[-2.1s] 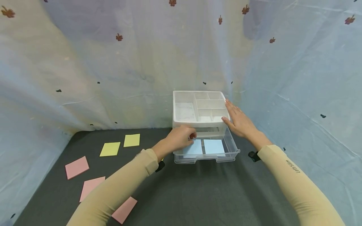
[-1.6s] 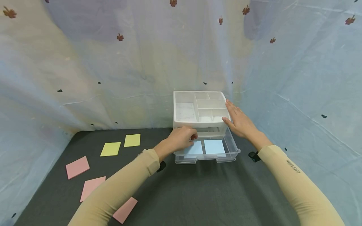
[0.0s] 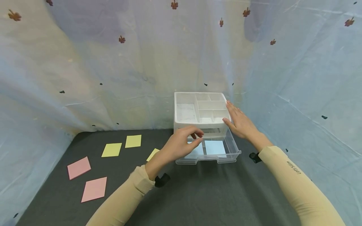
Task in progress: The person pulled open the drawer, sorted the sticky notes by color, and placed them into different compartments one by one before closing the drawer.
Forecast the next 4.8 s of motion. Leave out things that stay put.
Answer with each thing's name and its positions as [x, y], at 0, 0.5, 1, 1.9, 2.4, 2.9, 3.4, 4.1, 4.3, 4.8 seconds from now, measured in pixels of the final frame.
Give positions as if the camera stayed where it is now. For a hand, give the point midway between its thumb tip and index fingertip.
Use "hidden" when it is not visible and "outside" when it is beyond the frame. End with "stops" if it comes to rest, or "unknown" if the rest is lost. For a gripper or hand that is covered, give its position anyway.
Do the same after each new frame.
blue sticky note pad: [195, 149] [195, 149] [195, 149] [195, 149] [195, 149] [195, 149] [193, 147] [193, 143] [192, 141] [191, 136]
clear plastic drawer: [207, 149] [207, 149] [207, 149] [207, 149] [207, 149] [206, 149] [206, 147] [205, 143] [205, 141] [203, 138]
left hand: [201, 139] [202, 145] [210, 159] [211, 166] [208, 162] [208, 160] [208, 157] [206, 151] [205, 149] [203, 143]

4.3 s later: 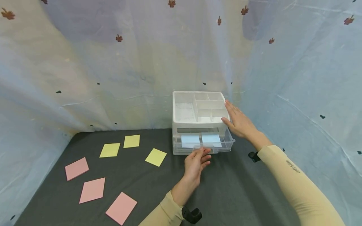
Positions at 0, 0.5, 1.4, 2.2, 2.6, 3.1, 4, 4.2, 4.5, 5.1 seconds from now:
blue sticky note pad: [191, 141] [189, 136] [188, 131] hidden hidden hidden hidden hidden hidden hidden
clear plastic drawer: [203, 141] [201, 138] [199, 131] stops
left hand: [204, 149] [202, 143] [200, 135] [199, 133] [198, 139] [197, 143] [195, 143] [195, 142] [195, 143] [197, 145]

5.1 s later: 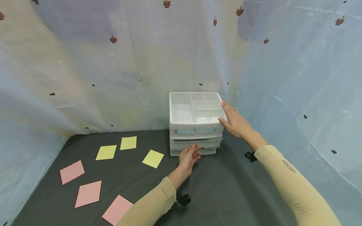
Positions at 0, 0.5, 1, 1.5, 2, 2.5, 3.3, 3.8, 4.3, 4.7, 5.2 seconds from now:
clear plastic drawer: [196, 144] [196, 146] [197, 148] [198, 152] [199, 155] stops
left hand: [194, 146] [195, 149] [195, 154] [196, 159] [197, 163] [197, 166] [197, 167] [190, 170] [172, 171] [153, 169] [131, 178]

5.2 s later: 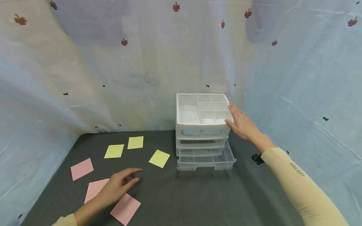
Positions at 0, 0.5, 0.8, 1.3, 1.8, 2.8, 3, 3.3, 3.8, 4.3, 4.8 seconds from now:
pink sticky note pad: [126, 209] [126, 209] [126, 209] [125, 209] [125, 209] [125, 206] [127, 204] [131, 198] [143, 184] [159, 172] [176, 163]
left hand: [139, 176] [132, 196] [131, 203] [129, 206] [128, 205] [126, 199] [127, 197] [130, 192] [140, 178] [153, 166] [171, 158]

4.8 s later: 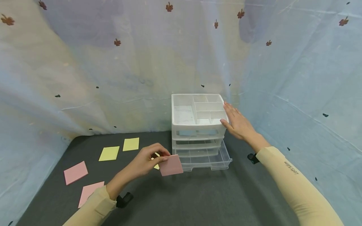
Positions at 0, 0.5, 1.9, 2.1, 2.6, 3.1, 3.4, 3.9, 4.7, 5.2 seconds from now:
pink sticky note pad: [170, 165] [185, 159] [214, 152] [214, 153] [215, 157] stops
left hand: [166, 159] [182, 152] [213, 145] [214, 147] [216, 150] [212, 150] [211, 151] [211, 152] [209, 147] [196, 145]

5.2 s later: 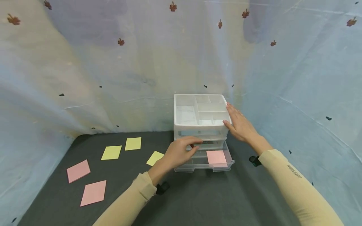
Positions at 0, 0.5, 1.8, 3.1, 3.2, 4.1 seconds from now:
left hand: [199, 146] [172, 147] [99, 176] [89, 195] stops

